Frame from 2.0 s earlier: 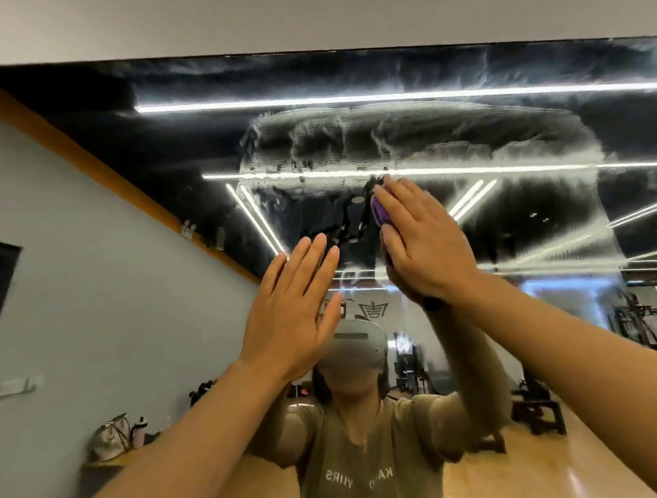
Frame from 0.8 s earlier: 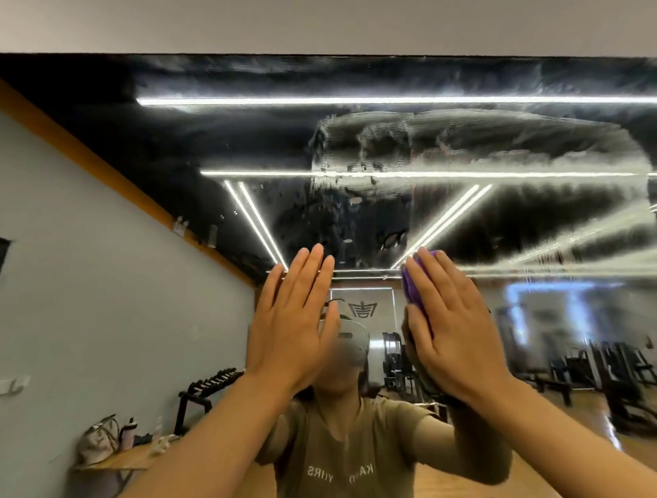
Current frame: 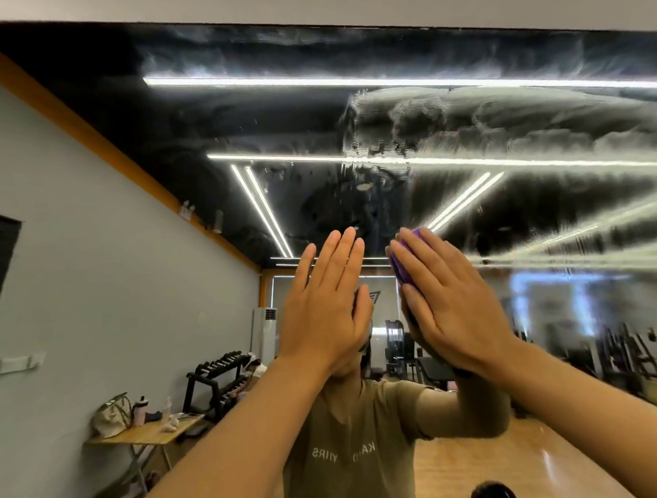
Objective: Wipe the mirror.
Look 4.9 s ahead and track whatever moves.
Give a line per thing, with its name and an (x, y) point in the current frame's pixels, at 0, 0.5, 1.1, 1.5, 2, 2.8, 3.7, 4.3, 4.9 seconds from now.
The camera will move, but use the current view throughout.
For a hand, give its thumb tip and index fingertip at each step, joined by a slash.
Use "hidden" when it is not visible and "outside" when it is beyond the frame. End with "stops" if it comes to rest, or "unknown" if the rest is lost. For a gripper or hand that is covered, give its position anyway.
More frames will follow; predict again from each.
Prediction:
purple cleaning sponge: (404, 261) (351, 208) (344, 166) (357, 297) (365, 300) (376, 322) (367, 321) (427, 355) (460, 318)
left hand: (362, 282)/(354, 236) (345, 280)/(329, 235) (332, 281)/(319, 234) (319, 284)/(311, 239) (321, 285)/(311, 238) (319, 294)/(311, 246) (311, 300)/(297, 254) (368, 314)/(352, 264) (397, 312)/(383, 262)
right hand: (402, 284)/(395, 241) (352, 226)/(344, 188) (342, 181)/(339, 144) (375, 335)/(344, 302) (358, 348)/(343, 301) (379, 372)/(351, 327) (387, 364)/(350, 332) (427, 396)/(413, 340) (453, 341)/(465, 290)

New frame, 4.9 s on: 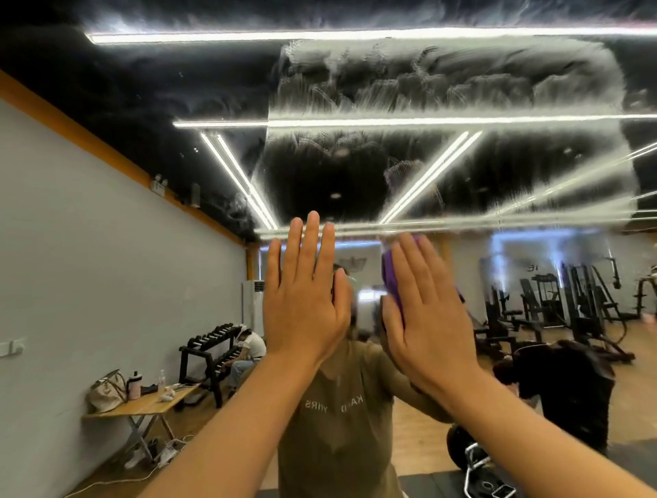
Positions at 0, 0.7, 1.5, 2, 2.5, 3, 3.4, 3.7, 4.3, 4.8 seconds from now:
purple cleaning sponge: (395, 269) (406, 190) (451, 238) (462, 211) (471, 293) (478, 214) (500, 270) (503, 179) (528, 186) (561, 289)
left hand: (336, 268)/(322, 220) (364, 260)/(344, 213) (408, 247)/(387, 201) (428, 257)/(411, 214) (428, 258)/(411, 214) (428, 261)/(409, 218) (427, 262)/(409, 217) (427, 260)/(408, 215) (483, 251)/(455, 209) (486, 256)/(461, 213)
right hand: (388, 292)/(401, 242) (401, 212)/(412, 170) (446, 265)/(454, 219) (462, 232)/(462, 191) (474, 325)/(460, 281) (478, 233)/(483, 192) (501, 295)/(495, 250) (504, 200)/(505, 161) (531, 205)/(528, 164) (560, 321)/(552, 271)

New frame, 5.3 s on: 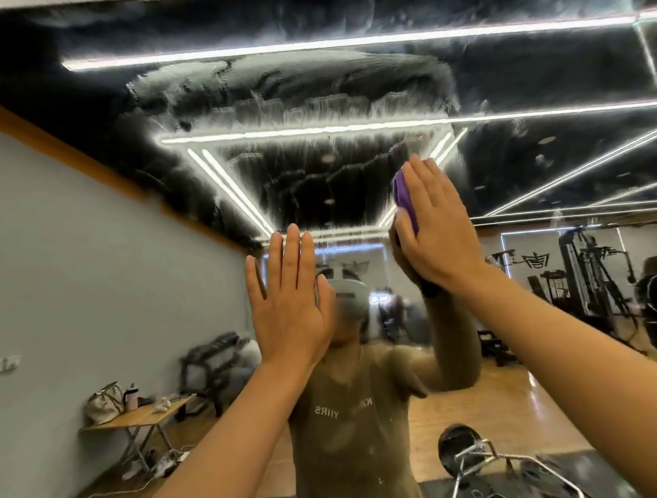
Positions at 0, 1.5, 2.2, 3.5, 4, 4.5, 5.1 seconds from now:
purple cleaning sponge: (406, 195) (399, 158) (418, 225) (453, 373) (444, 244) (467, 382) (451, 363)
left hand: (317, 274)/(300, 231) (359, 270)/(317, 231) (360, 270)/(318, 232) (371, 333)/(351, 283) (370, 342)/(353, 293) stops
right hand: (398, 209)/(408, 165) (400, 172)/(399, 136) (427, 234)/(399, 210) (450, 401)/(450, 347) (442, 260)/(448, 217) (460, 408)/(466, 352) (442, 397)/(437, 347)

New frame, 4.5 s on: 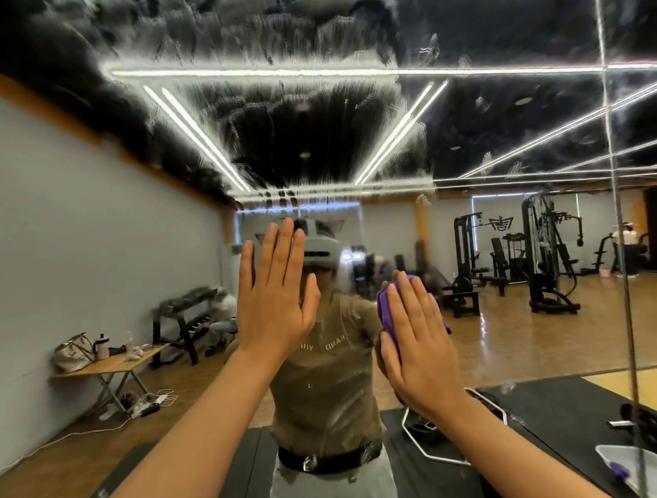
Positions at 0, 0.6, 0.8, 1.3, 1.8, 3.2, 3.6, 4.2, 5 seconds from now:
purple cleaning sponge: (391, 306) (378, 289) (386, 345) (352, 211) (353, 336) (336, 372) (300, 248) (291, 376) (254, 410)
left hand: (308, 272)/(293, 226) (307, 273)/(294, 228) (306, 277)/(294, 230) (286, 307)/(284, 264) (284, 308)/(282, 264) (273, 311)/(269, 264) (250, 337)/(243, 291) (221, 362)/(214, 312) (186, 381)/(190, 330)
right hand: (384, 327)/(393, 281) (367, 318)/(368, 276) (374, 372)/(367, 331) (345, 231)/(354, 191) (341, 364)/(340, 320) (320, 405)/(317, 359) (295, 269)/(298, 227) (283, 407)/(270, 362) (250, 447)/(228, 407)

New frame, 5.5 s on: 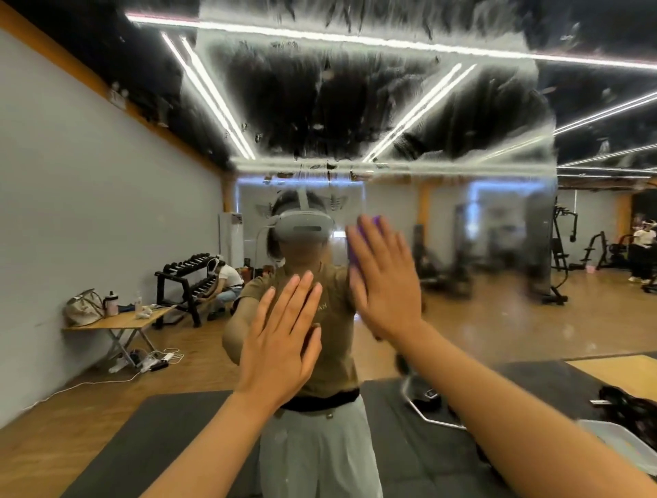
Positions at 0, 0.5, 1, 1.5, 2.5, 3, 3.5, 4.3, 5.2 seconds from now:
purple cleaning sponge: (362, 238) (355, 276) (347, 319) (379, 240) (329, 289) (287, 317) (274, 157) (230, 140) (213, 145)
left hand: (315, 326)/(311, 282) (301, 326)/(297, 283) (285, 323)/(277, 276) (258, 313)/(257, 268) (254, 317)/(256, 272) (237, 309)/(230, 265) (201, 306)/(194, 261) (178, 311)/(181, 266) (171, 341)/(171, 293)
right hand: (354, 263)/(358, 224) (353, 299)/(331, 268) (349, 354)/(326, 321) (374, 258)/(387, 218) (335, 302)/(318, 266) (284, 354)/(259, 319) (271, 174)/(272, 133) (235, 157)/(225, 117) (214, 160)/(208, 116)

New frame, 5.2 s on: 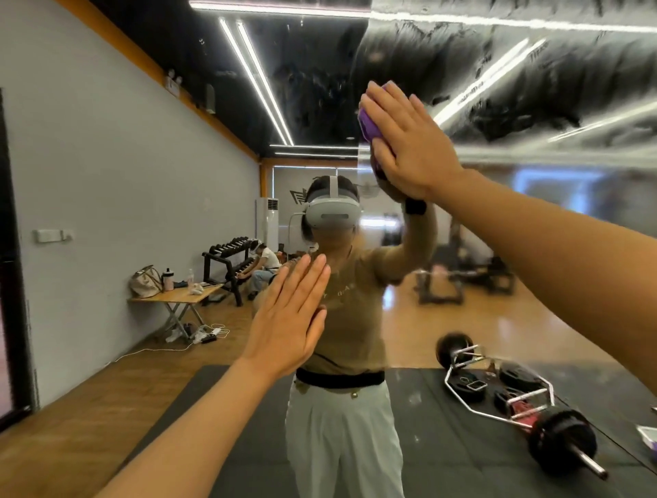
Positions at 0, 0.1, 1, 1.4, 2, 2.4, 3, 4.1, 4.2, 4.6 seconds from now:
purple cleaning sponge: (372, 124) (368, 144) (375, 247) (367, 371) (358, 358) (353, 376) (369, 395) (456, 315) (447, 338) (444, 407)
left hand: (323, 306)/(322, 263) (321, 305)/(322, 263) (320, 313)/(316, 275) (324, 363)/(319, 325) (333, 363)/(320, 324) (329, 372)/(323, 330) (334, 376)/(337, 340) (360, 377)/(344, 335) (369, 379)/(354, 338) (419, 392)/(410, 353)
right hand: (375, 139)/(368, 97) (369, 165)/(363, 124) (370, 269)/(370, 232) (364, 406)/(339, 380) (352, 378)/(344, 344) (353, 397)/(343, 364) (367, 421)/(352, 394) (458, 329)/(461, 292) (447, 355)/(446, 320) (459, 430)/(433, 406)

